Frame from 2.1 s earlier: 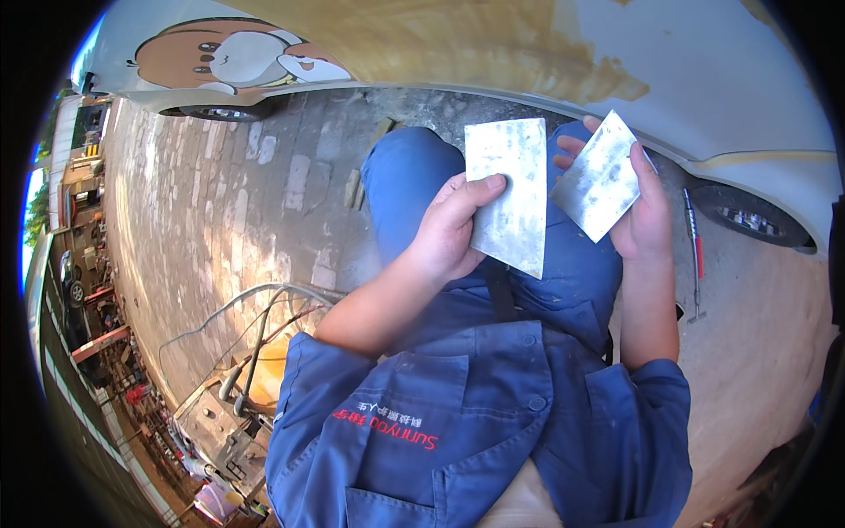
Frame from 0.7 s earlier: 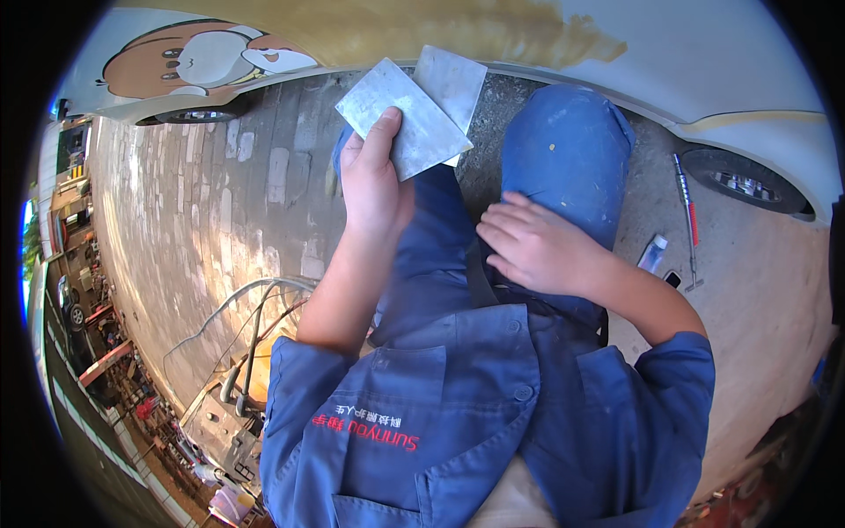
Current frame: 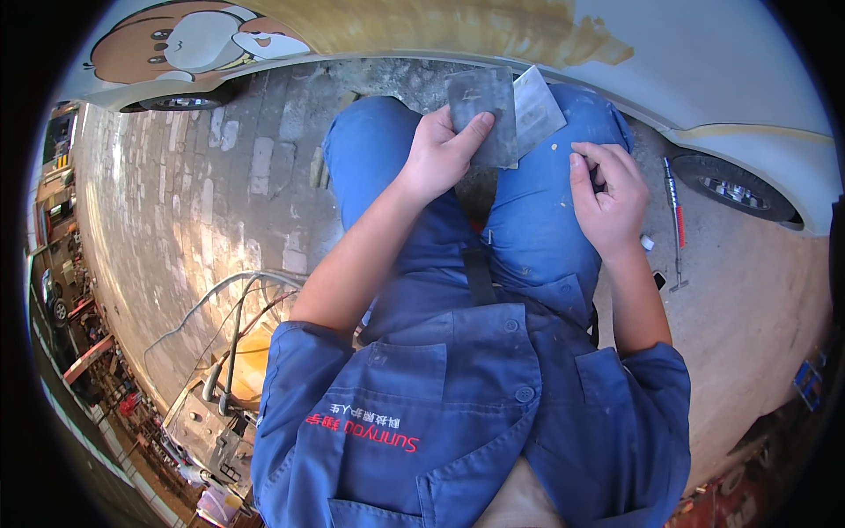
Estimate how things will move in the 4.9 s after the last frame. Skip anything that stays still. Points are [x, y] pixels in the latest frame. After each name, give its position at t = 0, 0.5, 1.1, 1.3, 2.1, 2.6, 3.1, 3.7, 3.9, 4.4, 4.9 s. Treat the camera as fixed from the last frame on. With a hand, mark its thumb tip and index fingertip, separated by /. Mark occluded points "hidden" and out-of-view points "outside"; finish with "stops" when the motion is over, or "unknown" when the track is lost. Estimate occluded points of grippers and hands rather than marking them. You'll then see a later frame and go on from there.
rectangular steel putty scraper: [482, 117] [490, 131] [492, 112] [513, 164] [459, 145] [449, 134] [395, 124] [397, 137] [384, 132] [438, 155] [478, 139]
rectangular steel putty scraper: [533, 112] [536, 130] [515, 135] [508, 137] [528, 136] [517, 122] [461, 98] [469, 113] [449, 106] [509, 149] [529, 146]
left hand: [489, 117]/[500, 116] [495, 133]/[500, 129] [479, 132]/[476, 122] [493, 188]/[494, 174] [459, 152]/[475, 137] [447, 135]/[459, 123] [378, 118]/[387, 97] [376, 124]/[388, 105] [364, 130]/[376, 107] [438, 157]/[457, 145] [475, 140]/[482, 114]
right hand: [578, 159]/[578, 150] [582, 154]/[581, 145] [586, 145]/[588, 130] [590, 153]/[591, 139] [551, 174]/[548, 160] [619, 140]/[599, 139] [546, 204]/[547, 159] [509, 300]/[497, 278] [492, 245]/[493, 225] [510, 152]/[496, 157] [527, 145]/[509, 146]

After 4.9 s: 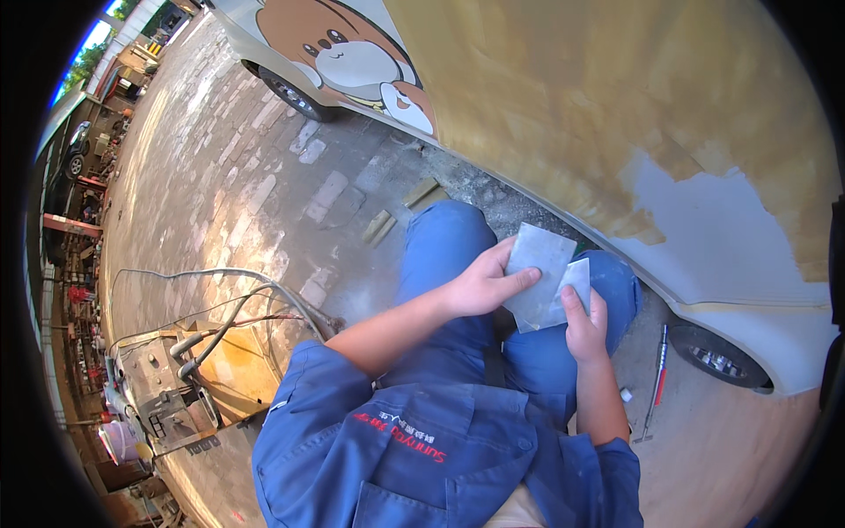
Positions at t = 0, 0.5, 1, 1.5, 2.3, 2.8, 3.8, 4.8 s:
rectangular steel putty scraper: [539, 273] [547, 301] [539, 290] [538, 284] [536, 285] [536, 284] [461, 170] [468, 149]
rectangular steel putty scraper: [569, 290] [574, 288] [563, 275] [559, 270] [558, 273] [559, 274] [546, 263] [539, 271]
left hand: [538, 274]/[547, 256] [579, 57]/outside [495, 42]/[418, 14] outside outside [427, 111]/[435, 98] [443, 149]/[453, 146] [450, 137]/[460, 140]
right hand: [568, 289]/[554, 285] [574, 294]/[570, 287] [560, 283]/[559, 279] [556, 277]/[555, 275] [557, 279]/[555, 275] [558, 279]/[556, 275] [557, 242]/[553, 251] [551, 252]/[547, 263]

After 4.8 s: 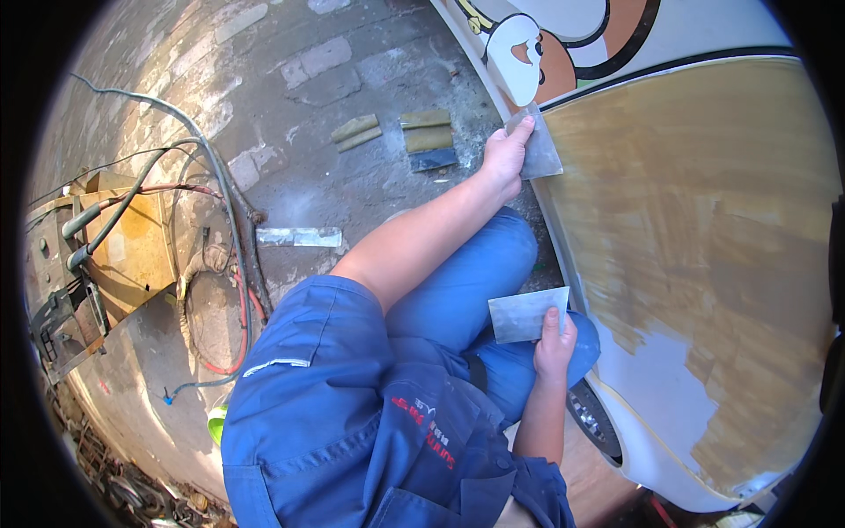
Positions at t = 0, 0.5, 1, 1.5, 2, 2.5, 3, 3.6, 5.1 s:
rectangular steel putty scraper: [535, 143] [558, 135] [555, 137] [570, 135] [543, 145] [537, 150] [539, 122] [516, 128] [584, 98]
left hand: [529, 118]/[532, 124] [556, 108]/[560, 112] [553, 110]/[556, 116] [562, 106]/[567, 114] [528, 125]/[524, 139] [526, 123]/[523, 136] [523, 98]/[541, 112] [531, 115]/[516, 127] [606, 84]/[585, 99]

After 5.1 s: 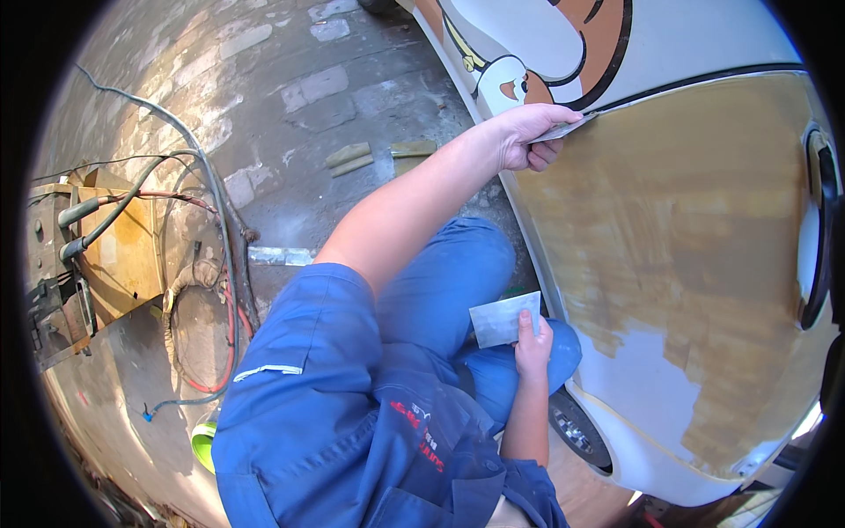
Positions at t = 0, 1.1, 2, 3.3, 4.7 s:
rectangular steel putty scraper: [561, 128] [666, 90] hidden [595, 373] [568, 331]
rectangular steel putty scraper: [506, 319] [501, 308] [488, 301] [569, 388] [568, 327]
left hand: [580, 116]/[561, 129] [692, 82]/[659, 80] unknown
right hand: [523, 312]/[512, 317] [517, 301]/[508, 304] [502, 296]/[495, 298] [597, 387]/[579, 379] [570, 339]/[554, 330]

